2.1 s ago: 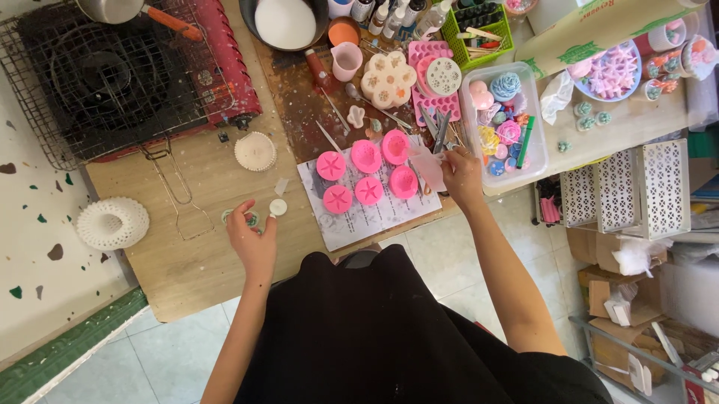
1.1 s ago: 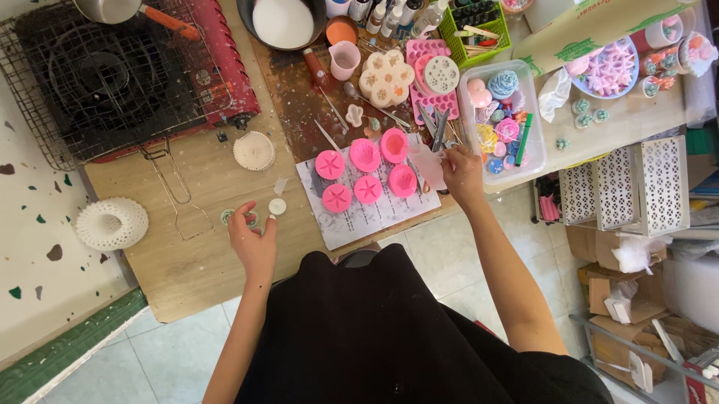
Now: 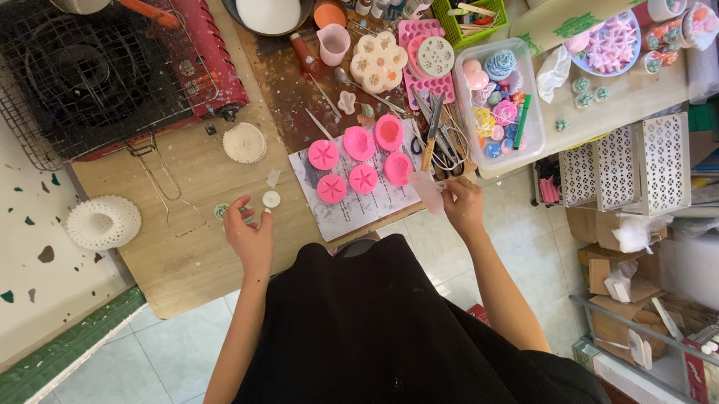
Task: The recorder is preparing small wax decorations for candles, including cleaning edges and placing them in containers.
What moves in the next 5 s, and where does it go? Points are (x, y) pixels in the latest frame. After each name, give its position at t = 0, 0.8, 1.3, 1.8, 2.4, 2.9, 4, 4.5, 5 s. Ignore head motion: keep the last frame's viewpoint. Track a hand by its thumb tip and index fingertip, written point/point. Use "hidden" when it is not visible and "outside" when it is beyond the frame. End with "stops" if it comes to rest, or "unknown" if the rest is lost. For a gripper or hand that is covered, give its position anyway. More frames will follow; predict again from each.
translucent plastic measuring cup: (427, 192) (427, 194) (427, 195) (427, 194) (423, 195) (421, 193) (385, 198) stops
right hand: (446, 188)/(442, 183) (445, 190)/(441, 185) (445, 191)/(441, 185) (446, 192)/(442, 186) (443, 194)/(439, 187) (441, 193)/(437, 184) (403, 197)/(400, 190) stops

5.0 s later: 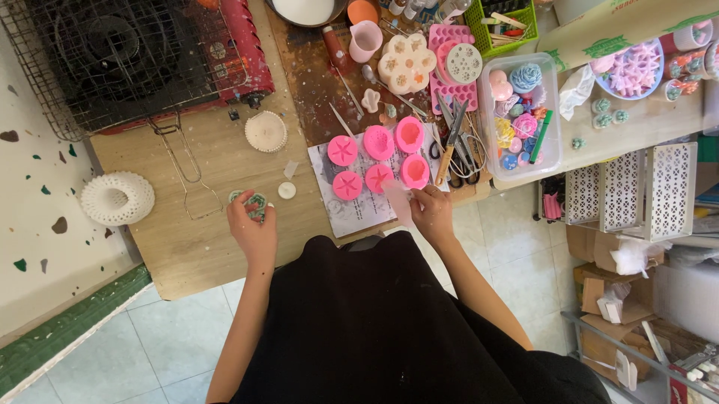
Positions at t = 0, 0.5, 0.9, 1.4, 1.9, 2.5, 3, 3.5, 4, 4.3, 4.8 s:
translucent plastic measuring cup: (398, 201) (404, 202) (412, 201) (404, 198) (402, 196) (414, 179) (408, 161) stops
right hand: (415, 199)/(412, 193) (421, 201)/(420, 192) (431, 201)/(432, 194) (421, 195)/(419, 189) (419, 195)/(416, 187) (431, 175)/(431, 168) (426, 156)/(421, 149) (425, 156)/(420, 149) (425, 157)/(420, 152) (421, 155)/(416, 149) (422, 152)/(416, 146)

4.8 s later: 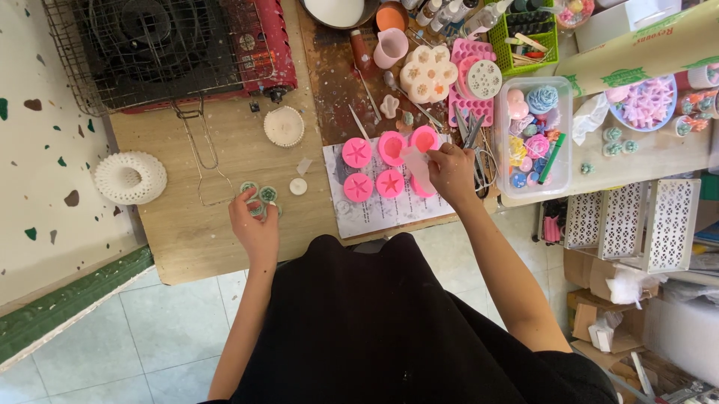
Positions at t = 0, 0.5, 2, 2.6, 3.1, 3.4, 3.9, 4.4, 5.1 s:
translucent plastic measuring cup: (416, 166) (416, 164) (422, 178) (383, 165) (377, 159) (378, 157) (380, 160) (382, 163) (398, 162)
left hand: (271, 204)/(256, 191) (271, 206)/(256, 192) (268, 209)/(251, 195) (261, 217)/(241, 205) stops
right hand: (433, 162)/(428, 156) (434, 161)/(429, 155) (450, 182)/(451, 168) (404, 162)/(396, 153) (392, 155)/(385, 150) (392, 155)/(386, 151) (394, 155)/(388, 151) (399, 159)/(391, 152) (422, 165)/(419, 152)

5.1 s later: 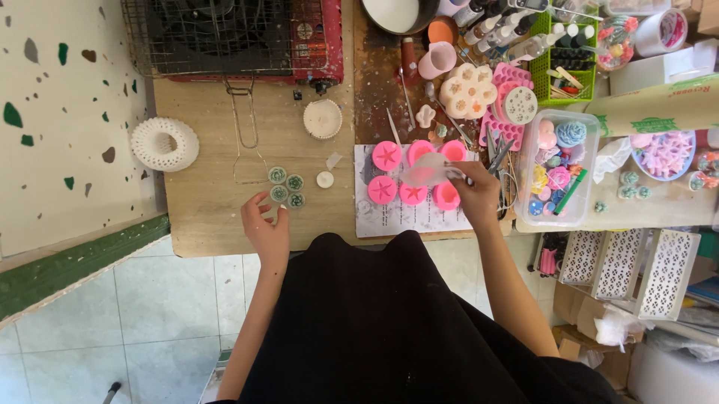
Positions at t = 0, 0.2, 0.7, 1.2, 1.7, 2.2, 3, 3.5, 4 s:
translucent plastic measuring cup: (427, 172) (434, 182) (422, 175) (405, 164) (403, 162) (404, 162) (435, 203) (429, 201) (426, 199)
left hand: (283, 208)/(267, 193) (284, 207)/(269, 193) (283, 211)/(267, 196) (272, 221)/(255, 208) (271, 223)/(254, 210) (272, 224)/(256, 210) (286, 212)/(277, 199) stops
right hand: (450, 178)/(449, 166) (460, 188)/(462, 177) (443, 173)/(436, 164) (421, 161)/(413, 154) (421, 159)/(413, 153) (423, 158)/(415, 154) (455, 199)/(450, 191) (443, 199)/(438, 192) (438, 198)/(434, 192)

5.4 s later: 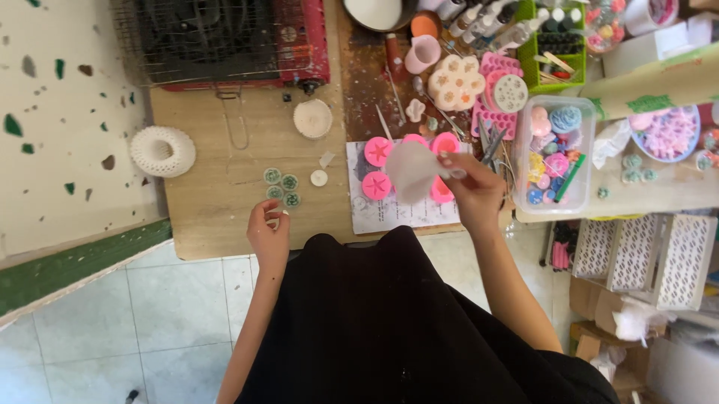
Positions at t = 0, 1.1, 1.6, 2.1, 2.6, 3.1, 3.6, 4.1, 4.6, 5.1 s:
translucent plastic measuring cup: (412, 172) (318, 112) stops
white tealight candle in clear cup: (319, 177) (319, 177) (326, 175) (371, 170) (541, 195) (534, 168) (562, 185) (598, 237) (675, 295) (656, 296)
small green wax succulent: (433, 123) (433, 123) (433, 123) (433, 123) (433, 123) (433, 123) (467, 137) (541, 167) (602, 242) (593, 241)
left hand: (284, 214)/(276, 202) (302, 216)/(292, 203) (329, 187)/(319, 169) (368, 184)/(356, 158) (502, 222)/(504, 172) (475, 174)/(473, 131) (492, 194)/(484, 157) (524, 234)/(523, 194) (573, 290)/(575, 207) (574, 292)/(572, 226)
right hand: (445, 178)/(447, 158) (369, 132)/(371, 129) (389, 227)/(388, 224) (417, 215)/(416, 209) (506, 226)/(527, 180) (448, 130)/(450, 126) (425, 121)/(435, 123) (550, 177)/(533, 166) (594, 262)/(592, 229) (579, 259)/(601, 234)

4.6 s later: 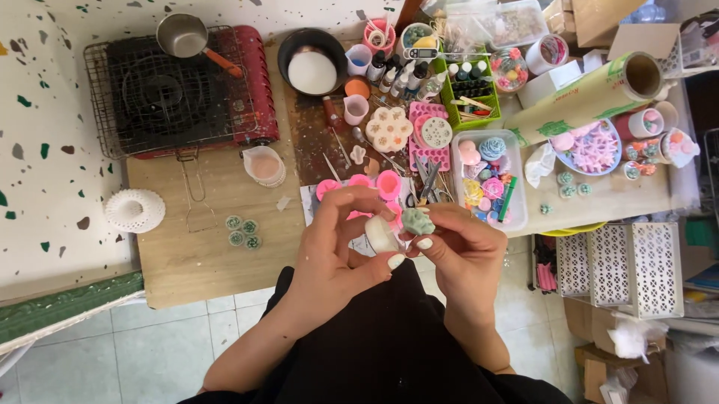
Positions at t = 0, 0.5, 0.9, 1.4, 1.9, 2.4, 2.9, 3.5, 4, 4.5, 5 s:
white tealight candle in clear cup: (381, 235) (385, 238) (385, 240) (384, 242) (387, 240) (395, 247) (396, 247) (347, 195) (280, 182) (351, 189) (339, 182)
small green wax succulent: (418, 221) (414, 220) (414, 222) (412, 229) hidden hidden hidden (505, 218) hidden hidden hidden
left hand: (390, 258)/(377, 196) (395, 260)/(383, 210) (399, 263)/(386, 213) (394, 264)/(379, 216) (376, 260)/(398, 208) (381, 257)/(405, 214) (382, 248)/(410, 222) (345, 203)/(360, 179) (276, 185)/(274, 171) (356, 200)/(352, 179) (336, 180)/(339, 180)
right hand: (421, 238)/(421, 214) (415, 238)/(425, 216) (414, 240)/(425, 217) (412, 244)/(423, 224) (448, 253)/(444, 239) (410, 250)/(413, 239) (407, 248)/(416, 244) (493, 208)/(496, 210) (440, 236)/(442, 235) (435, 278)/(436, 276) (431, 251)/(432, 246)

